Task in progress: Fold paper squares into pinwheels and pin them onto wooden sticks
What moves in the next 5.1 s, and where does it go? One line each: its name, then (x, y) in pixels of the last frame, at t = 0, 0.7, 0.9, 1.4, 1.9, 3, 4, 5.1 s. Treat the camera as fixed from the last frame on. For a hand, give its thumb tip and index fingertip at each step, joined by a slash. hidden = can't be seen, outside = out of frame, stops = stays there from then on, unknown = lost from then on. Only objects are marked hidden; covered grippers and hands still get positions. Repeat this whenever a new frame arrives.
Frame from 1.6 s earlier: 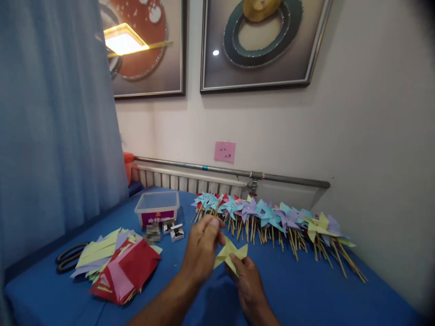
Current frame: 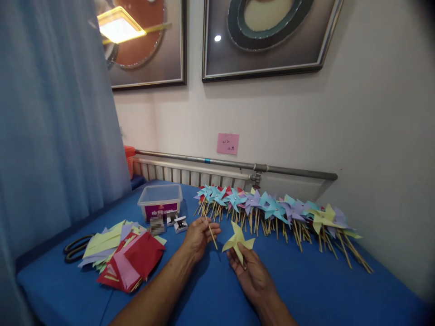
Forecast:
wooden stick: (211, 234) (217, 233) (217, 233) (226, 242) (221, 234) (230, 243) hidden hidden
left hand: (211, 219)/(210, 220) (218, 225)/(216, 227) (213, 227)/(213, 232) (226, 241)/(229, 244) (216, 234)/(220, 238) (228, 242)/(230, 246) (230, 246)/(228, 251) (229, 246)/(228, 251)
right hand: (234, 242)/(241, 246) (235, 241)/(239, 242) (238, 238)/(242, 241) (243, 237)/(245, 238) (242, 238)/(247, 241) (237, 246)/(240, 241) (233, 242)/(237, 240) (231, 246)/(234, 237)

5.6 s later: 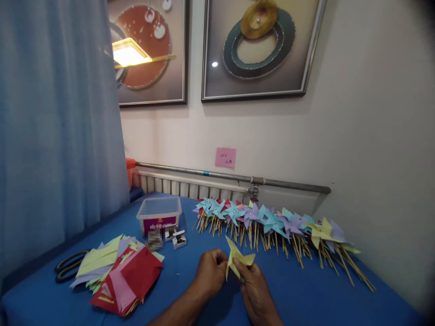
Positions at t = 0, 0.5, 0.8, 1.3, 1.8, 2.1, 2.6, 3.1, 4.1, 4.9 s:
yellow paper pinwheel: (237, 257) (236, 257) (236, 258) (237, 259) (235, 258) (236, 257) (247, 253) (257, 250) (249, 246) (232, 208)
wooden stick: hidden hidden hidden hidden hidden hidden (234, 267) (241, 269) (237, 264) (224, 224)
left hand: (227, 262)/(227, 267) (227, 263)/(227, 268) (231, 262)/(227, 270) (233, 261)/(227, 270) (234, 261)/(226, 271) (235, 263)/(227, 272) (231, 269)/(230, 274) (226, 279)/(230, 284) (225, 274)/(229, 278) (223, 231)/(225, 234)
right hand: (230, 260)/(234, 256) (230, 260)/(233, 255) (229, 259)/(233, 252) (232, 258)/(235, 255) (231, 258)/(233, 253) (232, 258)/(234, 255) (244, 253)/(248, 251) (253, 254)/(260, 253) (256, 249)/(257, 249) (226, 265)/(223, 271)

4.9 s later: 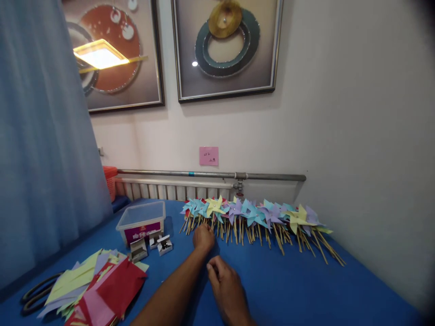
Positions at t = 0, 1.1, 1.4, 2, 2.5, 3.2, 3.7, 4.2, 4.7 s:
left hand: (208, 230)/(210, 232) (208, 243)/(211, 239) (206, 257)/(208, 266) (203, 257)/(204, 265) (204, 258)/(204, 267) (203, 263)/(205, 269) (191, 255)/(191, 257) (192, 257)/(194, 256) (88, 300)/(94, 298)

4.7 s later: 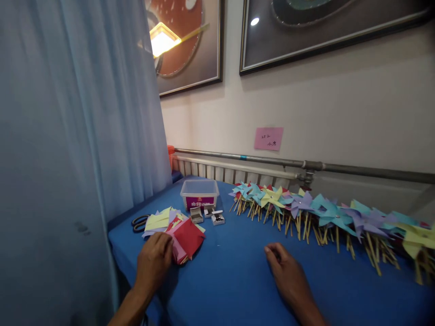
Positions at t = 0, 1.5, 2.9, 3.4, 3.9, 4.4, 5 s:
red paper square: (189, 238) (182, 206) (273, 246) (276, 251) stops
left hand: (171, 240)/(174, 241) (179, 200)/(173, 202) (266, 233)/(258, 235) (269, 233)/(261, 234) (267, 242)/(275, 248) (271, 243)/(277, 250) (268, 234)/(267, 240)
right hand: (264, 246)/(264, 252) (259, 250)/(257, 258) (283, 241)/(275, 238) (277, 243)/(273, 239) (279, 243)/(277, 245) (281, 241)/(274, 243) (278, 244)/(277, 242)

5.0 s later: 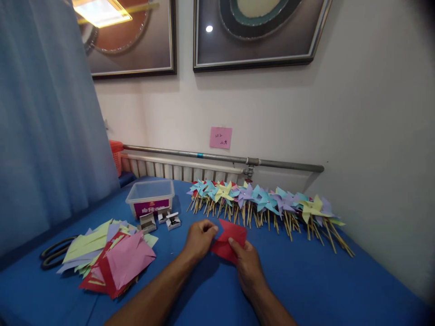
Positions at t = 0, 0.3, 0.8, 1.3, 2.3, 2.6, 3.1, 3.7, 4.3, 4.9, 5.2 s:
red paper square: (228, 241) (225, 243) (222, 245) (223, 247) (223, 247) (224, 247) (226, 245) (226, 245) (216, 235) (220, 240) (220, 239)
left hand: (219, 228)/(218, 234) (226, 238)/(217, 239) (224, 239)/(213, 240) (223, 241)/(214, 241) (225, 240)/(214, 241) (224, 238)/(217, 241) (226, 239)/(218, 241) (228, 241)/(215, 239) (214, 231)/(206, 231) (222, 236)/(211, 236) (221, 236)/(210, 236)

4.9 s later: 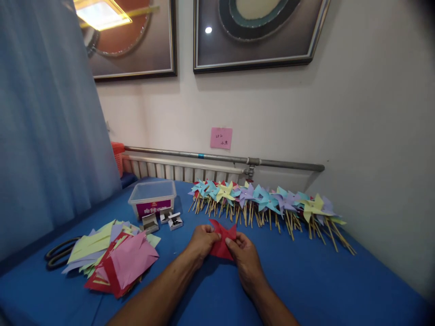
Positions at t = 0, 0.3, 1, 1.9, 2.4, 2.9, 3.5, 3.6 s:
red paper square: (222, 240) (222, 239) (223, 240) (224, 241) (223, 245) (215, 232) stops
left hand: (224, 236)/(214, 236) (223, 236)/(212, 235) (223, 238)/(215, 236) (227, 238)/(217, 237) (228, 240)/(220, 240) (217, 229)/(213, 227) (221, 232)/(217, 232) (221, 233)/(215, 234)
right hand: (225, 236)/(226, 232) (228, 233)/(227, 232) (224, 236)/(226, 233) (223, 238)/(226, 232) (222, 238)/(226, 234) (224, 244)/(222, 231) (223, 237)/(221, 243) (224, 237)/(222, 244)

